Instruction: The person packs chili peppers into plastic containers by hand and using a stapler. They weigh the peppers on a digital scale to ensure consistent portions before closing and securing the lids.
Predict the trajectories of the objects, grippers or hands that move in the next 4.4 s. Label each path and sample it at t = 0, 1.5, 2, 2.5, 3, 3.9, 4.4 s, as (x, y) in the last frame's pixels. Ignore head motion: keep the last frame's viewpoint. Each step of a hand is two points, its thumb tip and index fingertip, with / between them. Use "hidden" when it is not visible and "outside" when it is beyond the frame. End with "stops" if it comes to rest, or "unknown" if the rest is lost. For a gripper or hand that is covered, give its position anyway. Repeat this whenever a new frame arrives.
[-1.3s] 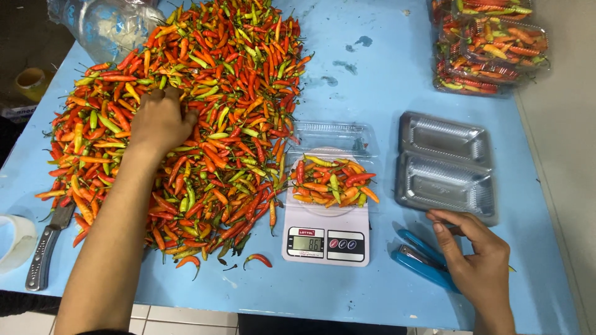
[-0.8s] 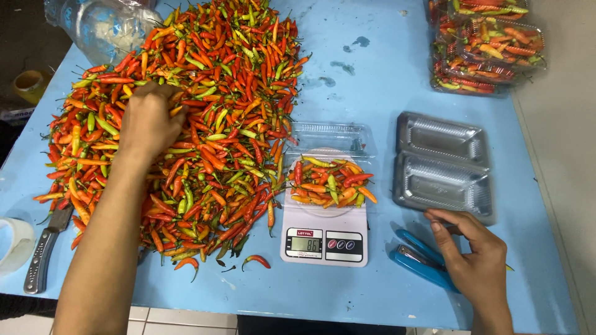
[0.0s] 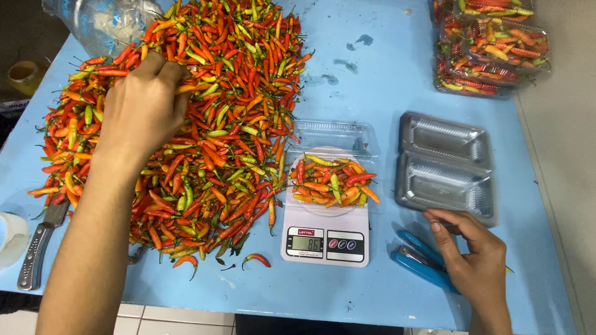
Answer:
handful of orange and red chilies: (183, 86) (205, 94) (328, 148) (344, 178) (340, 175) (330, 181) (328, 180)
left hand: (180, 94)/(175, 74) (229, 108)/(214, 102) (342, 167)/(344, 146) (352, 197)/(364, 172) (339, 186)/(367, 150) (313, 196)/(311, 187) (307, 175)/(309, 168)
right hand: (433, 224)/(429, 210) (434, 227)/(430, 210) (433, 227)/(429, 212) (430, 226)/(425, 211) (381, 188)/(374, 172) (358, 181)/(347, 171) (360, 173)/(352, 161)

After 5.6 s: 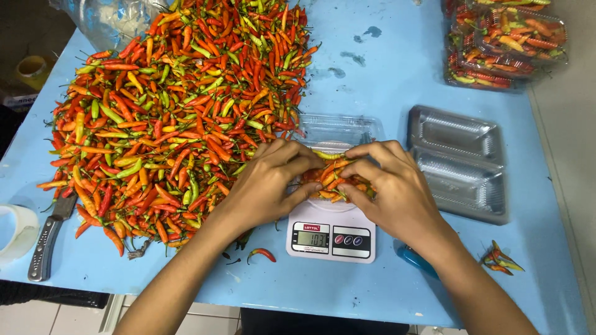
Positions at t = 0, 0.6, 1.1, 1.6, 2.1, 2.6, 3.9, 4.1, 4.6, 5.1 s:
small bunch of orange-red chilies: hidden hidden hidden hidden (217, 150) (217, 144) (357, 164) (356, 163) (346, 169) (350, 170)
left hand: (320, 185)/(323, 165) (310, 185)/(310, 179) (298, 195)/(300, 187) (243, 129)/(245, 122) (214, 160)/(229, 126) (219, 151)/(208, 133) (340, 161)/(337, 153) (328, 164)/(326, 157) (315, 168)/(318, 165) (267, 144)/(263, 137)
right hand: (341, 186)/(345, 176) (350, 183)/(346, 173) (377, 173)/(375, 163) (395, 171)/(391, 163) (399, 169)/(396, 163) (398, 170)/(394, 163) (363, 169)/(362, 156) (373, 169)/(368, 161) (363, 172)/(355, 166) (379, 173)/(374, 164)

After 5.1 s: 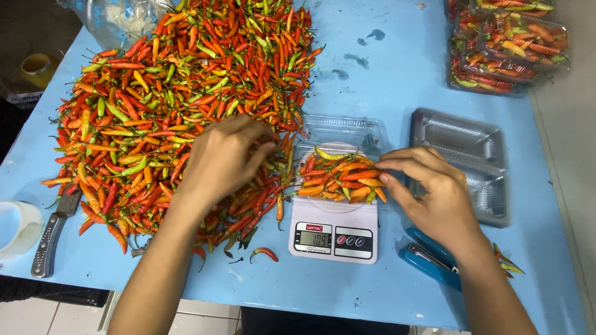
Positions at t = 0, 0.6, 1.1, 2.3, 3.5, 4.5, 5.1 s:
curved red chili pepper: hidden hidden hidden (196, 116) (345, 150) (348, 163) (353, 161)
short red chili pepper: hidden hidden hidden hidden (310, 161) (316, 171) (315, 172)
left hand: (271, 145)/(267, 138) (208, 143)/(204, 131) (171, 133)/(164, 113) (212, 120)/(218, 105) (318, 166)/(322, 153) (321, 174)/(322, 166) (303, 153)/(308, 139)
right hand: (382, 175)/(377, 165) (395, 182)/(389, 170) (394, 182)/(389, 171) (397, 179)/(391, 169) (365, 171)/(357, 161) (363, 165)/(356, 159) (376, 147)/(367, 141)

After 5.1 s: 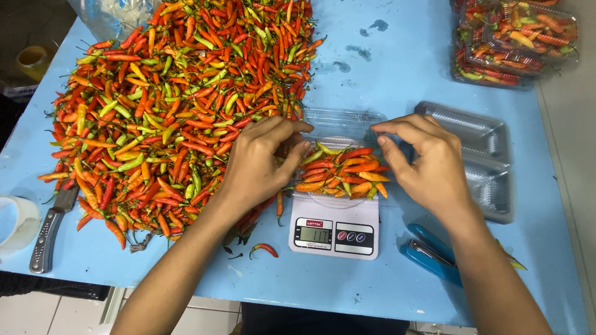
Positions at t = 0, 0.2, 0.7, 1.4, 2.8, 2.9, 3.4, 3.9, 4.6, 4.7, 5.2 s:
curved red chili pepper: (358, 153) (358, 153) (358, 153) (355, 147) (248, 154) (269, 154) hidden hidden hidden hidden hidden
short red chili pepper: (319, 165) (319, 165) (319, 165) (315, 153) (199, 147) (198, 150) hidden hidden hidden hidden hidden
left hand: (306, 145)/(312, 130) (298, 139)/(305, 128) (308, 152)/(313, 141) (313, 159)/(316, 149) (199, 153)/(194, 146) (199, 154)/(192, 146) (226, 153)/(225, 146) (250, 164)/(250, 170) (273, 163)/(275, 154) (289, 163)/(291, 154) (314, 158)/(303, 155)
right hand: (382, 138)/(373, 132) (395, 131)/(386, 124) (387, 144)/(380, 132) (371, 148)/(366, 136) (270, 148)/(257, 138) (289, 152)/(279, 142) (404, 150)/(397, 144) (431, 158)/(426, 154) (422, 164)/(417, 158) stops

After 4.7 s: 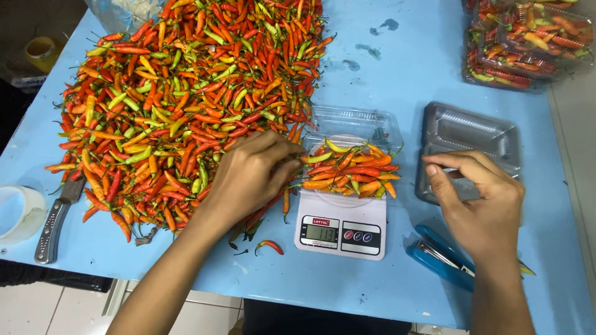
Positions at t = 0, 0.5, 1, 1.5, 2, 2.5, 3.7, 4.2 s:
long orange chili pepper: (318, 184) (318, 184) (318, 184) (318, 184) (318, 184) (318, 184) (317, 187) (271, 177)
left hand: (297, 161)/(300, 152) (322, 157)/(310, 154) (314, 148)/(312, 147) (290, 134)/(290, 135) (279, 148)/(278, 149) (303, 168)/(309, 161) (303, 193)/(300, 181) (245, 182)/(243, 178)
right hand: (432, 164)/(427, 158) (430, 164)/(425, 158) (430, 164)/(425, 157) (432, 163)/(427, 158) (433, 163)/(427, 157) (431, 165)/(426, 159) (425, 151)/(423, 136) (427, 152)/(424, 137)

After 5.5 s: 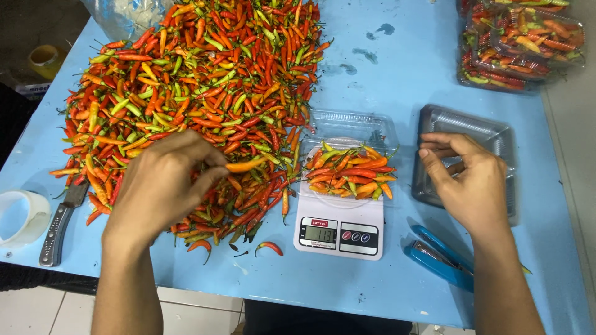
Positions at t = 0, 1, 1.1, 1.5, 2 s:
clear plastic clamshell container: (348, 156) (349, 150) (350, 157) (349, 173) (349, 175)
long orange chili pepper: (245, 166) (195, 143) stops
left hand: (221, 173)/(217, 169) (305, 114)/(295, 96) (303, 111)/(309, 103) (343, 207)/(350, 155) (339, 199)/(359, 170)
right hand: (425, 152)/(422, 137) (429, 114)/(423, 98) (441, 114)/(417, 107) (393, 170)/(389, 151) (389, 184)/(378, 170)

